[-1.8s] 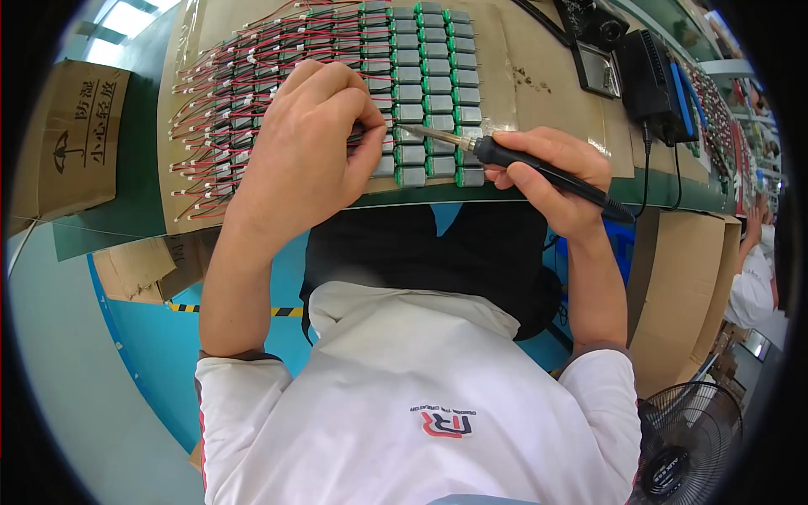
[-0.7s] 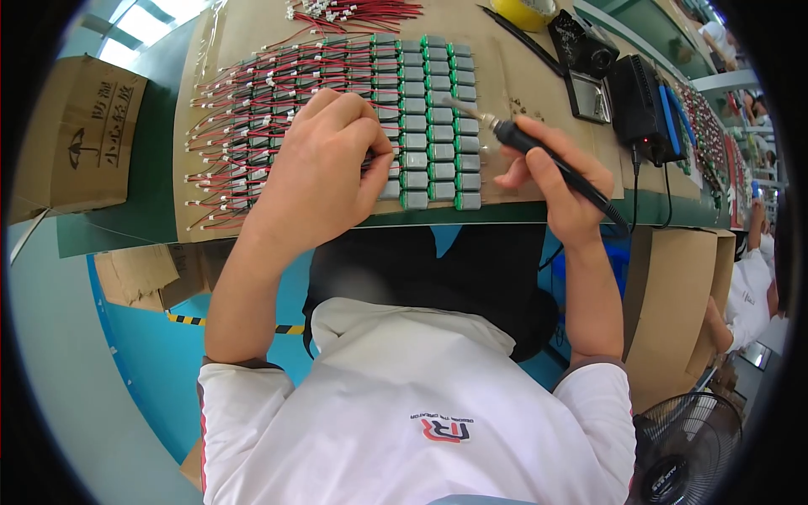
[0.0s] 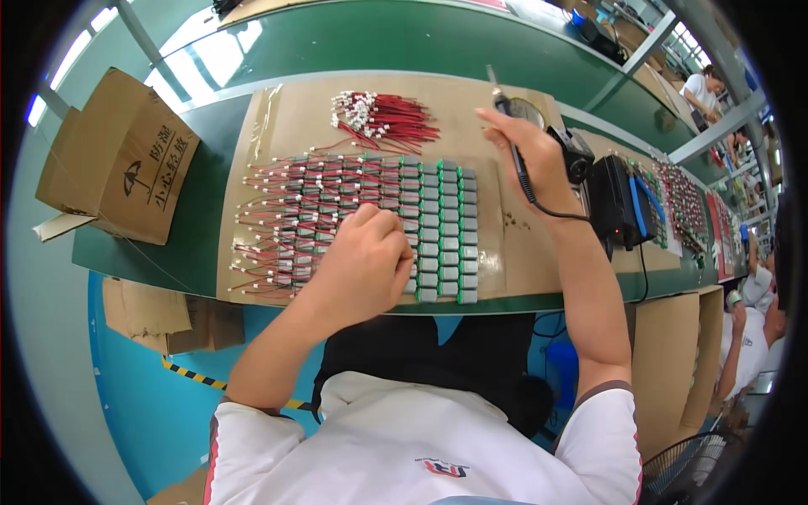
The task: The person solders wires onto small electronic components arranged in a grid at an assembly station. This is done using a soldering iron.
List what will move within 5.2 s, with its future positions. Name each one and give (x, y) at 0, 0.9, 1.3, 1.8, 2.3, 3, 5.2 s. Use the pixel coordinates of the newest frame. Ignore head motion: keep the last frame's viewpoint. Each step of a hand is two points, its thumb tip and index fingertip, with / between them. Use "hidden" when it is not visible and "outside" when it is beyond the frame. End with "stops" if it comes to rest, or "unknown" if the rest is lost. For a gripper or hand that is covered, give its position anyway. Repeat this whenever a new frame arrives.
black soldering iron: (510, 131) (454, 114) (478, 138) (490, 178) (484, 197) (513, 282) (499, 297)
red and black wire with white connector: hidden (424, 115) (421, 138) (428, 188) (432, 215) (398, 273) (399, 271)
left hand: (404, 260)/(400, 261) (414, 266)/(413, 265) (379, 192)/(378, 166) (412, 186)/(403, 183) (426, 227)/(425, 210) (395, 276)/(391, 275) (395, 276)/(394, 274)
right hand: (492, 134)/(482, 110) (441, 116)/(431, 106) (443, 144)/(438, 116) (457, 197)/(451, 168) (447, 220)/(442, 186) (516, 294)/(510, 259) (503, 306)/(494, 281)

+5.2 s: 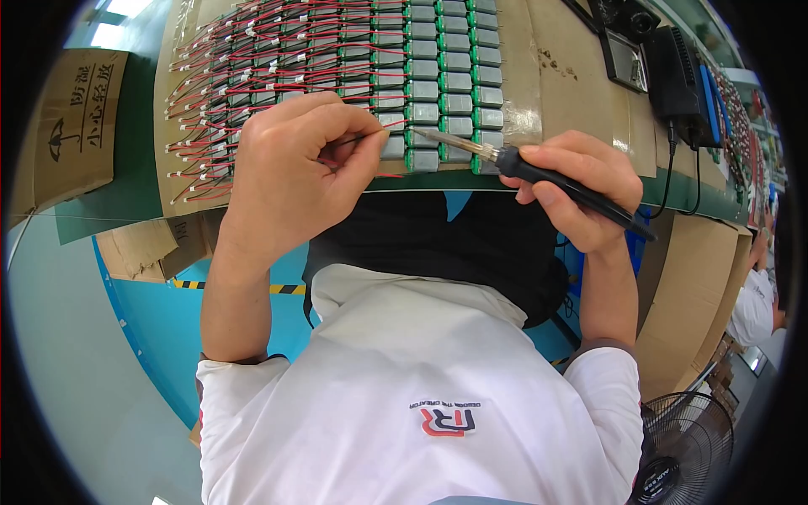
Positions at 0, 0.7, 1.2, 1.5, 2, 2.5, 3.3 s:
black soldering iron: (534, 172) (535, 173) (535, 173) (554, 169) (551, 170) stops
right hand: (539, 184)/(527, 146) (533, 186)/(524, 148) (535, 188)/(524, 149) (562, 174)/(547, 143) (556, 172)/(540, 142) stops

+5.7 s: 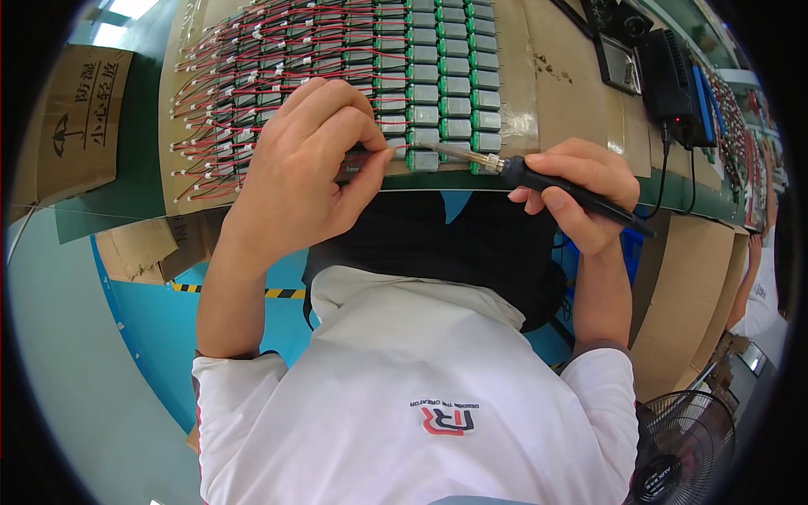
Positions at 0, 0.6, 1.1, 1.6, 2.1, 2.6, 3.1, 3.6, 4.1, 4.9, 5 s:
black soldering iron: (538, 181) (620, 58) outside outside outside (488, 99) (549, 152) (539, 194) stops
red and black wire with white connector: hidden hidden hidden outside outside (419, 140) (382, 154) stops
left hand: (378, 150)/(368, 145) (377, 150)/(364, 146) (382, 158)/(370, 155) (380, 148)/(372, 139) (375, 111)/(364, 74) (406, 151)/(401, 135) (365, 163)/(360, 160) (373, 165)/(363, 161) stops
right hand: (542, 188)/(527, 157) (601, 55)/(613, 25) outside outside (515, 4)/outside (448, 136)/(442, 103) (554, 212)/(545, 113) (542, 197)/(530, 166) (533, 199)/(522, 166) stops

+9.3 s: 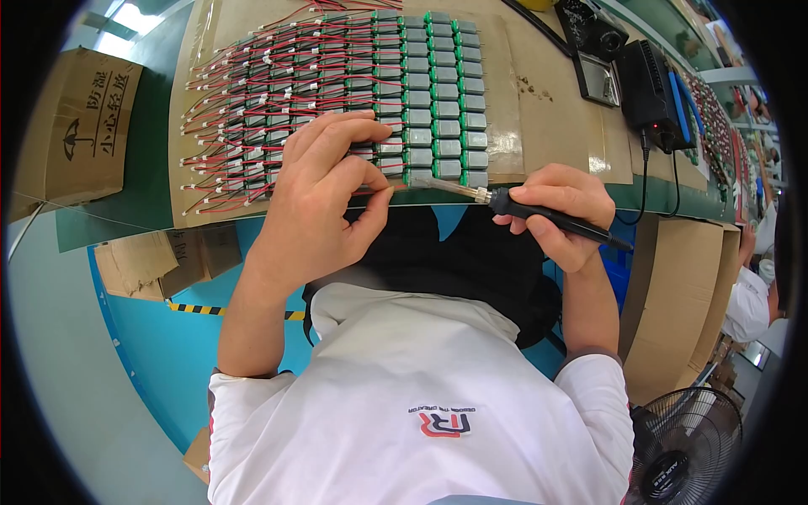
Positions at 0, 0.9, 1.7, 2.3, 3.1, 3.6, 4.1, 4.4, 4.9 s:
black soldering iron: (525, 210) (530, 198) (570, 26) (546, 16) (539, 13) (525, 18) (553, 25) (546, 42) (534, 43)
red and black wire with white connector: (390, 188) (389, 184) (362, 185) stops
red and black wire with white connector: hidden hidden hidden outside (437, 15) (451, 25) (412, 5) (409, 12) (411, 17)
left hand: (378, 191)/(370, 188) (375, 189)/(369, 183) (296, 14)/(300, 7) outside (387, 20)/outside (435, 34)/(436, 26) (408, 4)/(395, 10) (404, 17)/(393, 21) (403, 22)/(392, 24)
right hand: (528, 215)/(514, 190) (536, 200)/(520, 176) (536, 23)/outside (526, 14)/outside (487, 22)/outside (472, 25)/outside (539, 20)/outside (543, 36)/(522, 18) (536, 38)/(513, 25)

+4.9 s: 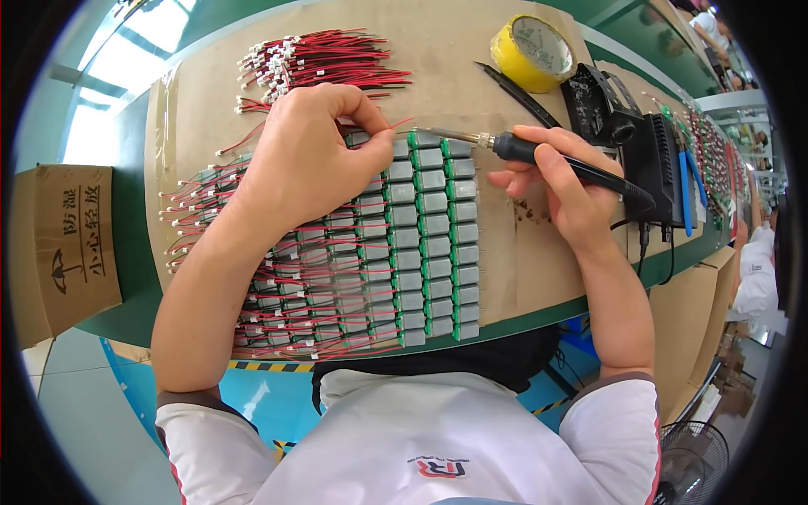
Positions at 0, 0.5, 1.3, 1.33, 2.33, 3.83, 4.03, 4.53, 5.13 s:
black soldering iron: (537, 154) (535, 154) (541, 154) (541, 154) (461, 115) (532, 184) (531, 184) (531, 184) (545, 176)
right hand: (539, 149)/(513, 128) (537, 152)/(513, 129) (544, 153)/(520, 130) (544, 153)/(520, 130) (432, 127)/(409, 95) (532, 184)/(515, 155) (537, 185)/(513, 155) (531, 183)/(513, 157) (550, 180)/(529, 143)

